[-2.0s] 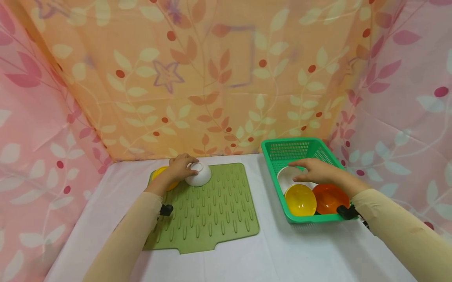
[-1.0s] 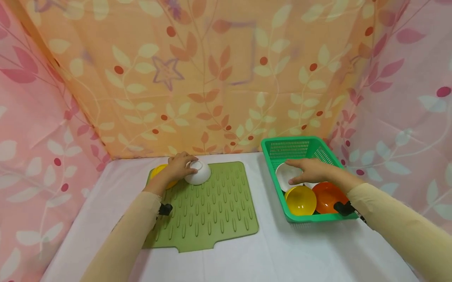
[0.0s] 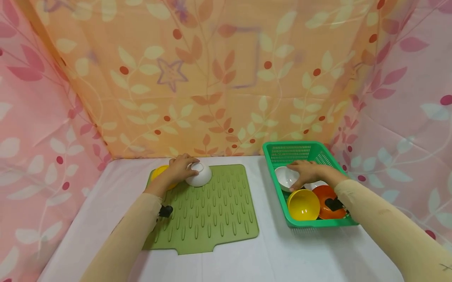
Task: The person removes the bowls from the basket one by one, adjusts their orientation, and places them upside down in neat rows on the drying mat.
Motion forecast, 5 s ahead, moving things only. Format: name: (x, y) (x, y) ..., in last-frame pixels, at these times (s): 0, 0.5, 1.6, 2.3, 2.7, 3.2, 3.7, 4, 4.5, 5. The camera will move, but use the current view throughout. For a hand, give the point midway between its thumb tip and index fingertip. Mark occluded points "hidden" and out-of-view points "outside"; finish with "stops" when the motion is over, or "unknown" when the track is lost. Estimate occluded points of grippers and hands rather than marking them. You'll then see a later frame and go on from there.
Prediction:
white bowl: (287, 178) (287, 176) (271, 167) (238, 205) (231, 214) (229, 216) (230, 212) (230, 211) (228, 212) (226, 213)
left hand: (197, 167) (198, 168) (198, 167) (197, 167) (197, 167) (195, 164) (196, 172) (199, 196) (210, 215) (212, 218)
right hand: (287, 178) (288, 178) (270, 169) (238, 209) (230, 218) (228, 219) (229, 216) (229, 215) (227, 216) (225, 216)

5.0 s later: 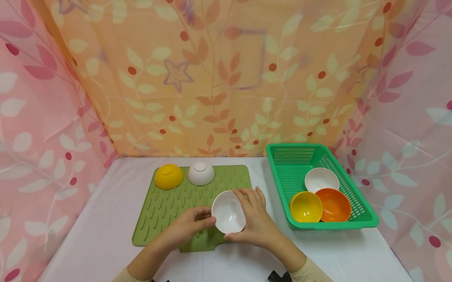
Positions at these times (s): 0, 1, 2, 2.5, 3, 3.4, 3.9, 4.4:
white bowl: (229, 212) (226, 211) (226, 209) (225, 208) (227, 184) (229, 170) stops
left hand: (215, 217) (212, 221) (215, 214) (215, 213) (218, 186) (222, 171) (223, 173) (222, 175)
right hand: (227, 215) (231, 210) (232, 209) (232, 209) (234, 186) (235, 173) stops

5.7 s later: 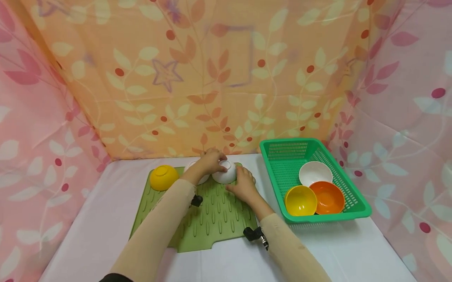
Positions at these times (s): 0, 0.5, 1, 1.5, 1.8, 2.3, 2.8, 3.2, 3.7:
white bowl: (316, 174) (316, 174) (316, 174) (316, 174) (316, 174) (312, 169) (309, 169) (307, 165) (300, 150)
right hand: (229, 176) (249, 171) (294, 159) (312, 166) (315, 170) (313, 170) (311, 170) (309, 166) (301, 151)

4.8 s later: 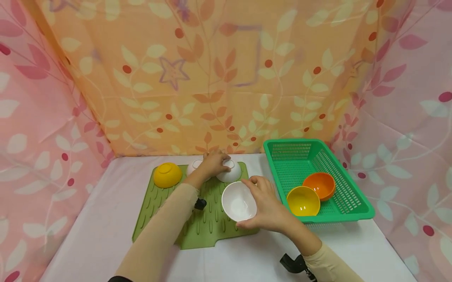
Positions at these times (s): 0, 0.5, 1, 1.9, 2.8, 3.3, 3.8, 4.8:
white bowl: (239, 201) (229, 215) (230, 212) (233, 208) (228, 213) (223, 205) (227, 210) (227, 207)
left hand: (230, 165) (230, 165) (231, 156) (209, 208) (215, 216) (212, 215) (214, 219) (214, 210)
right hand: (238, 203) (227, 218) (228, 215) (231, 212) (227, 217) (235, 200) (230, 209) (230, 207)

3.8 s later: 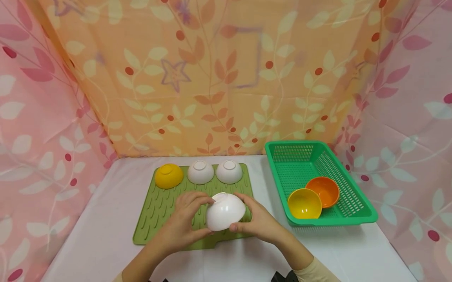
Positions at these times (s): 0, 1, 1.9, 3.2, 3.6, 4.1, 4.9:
white bowl: (226, 211) (226, 208) (192, 195) (160, 206) stops
left hand: (213, 220) (213, 211) (181, 199) (148, 211) (149, 205) (155, 200) (157, 201)
right hand: (230, 210) (229, 209) (198, 195) (164, 207) (164, 207) (164, 207) (192, 196)

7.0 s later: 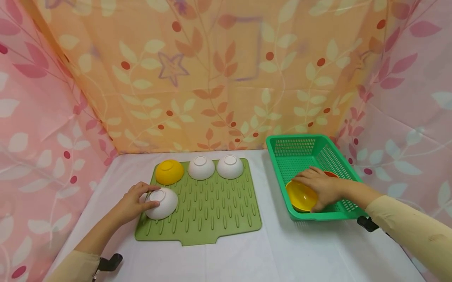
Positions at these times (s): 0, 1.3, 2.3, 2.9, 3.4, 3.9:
yellow bowl: (302, 195) (258, 193) (234, 212) (234, 208) (230, 212) (225, 208)
left hand: (157, 198) (158, 198) (162, 190) (210, 207) (216, 214) (214, 211)
right hand: (301, 197) (256, 195) (232, 214) (232, 211) (229, 214) (228, 212)

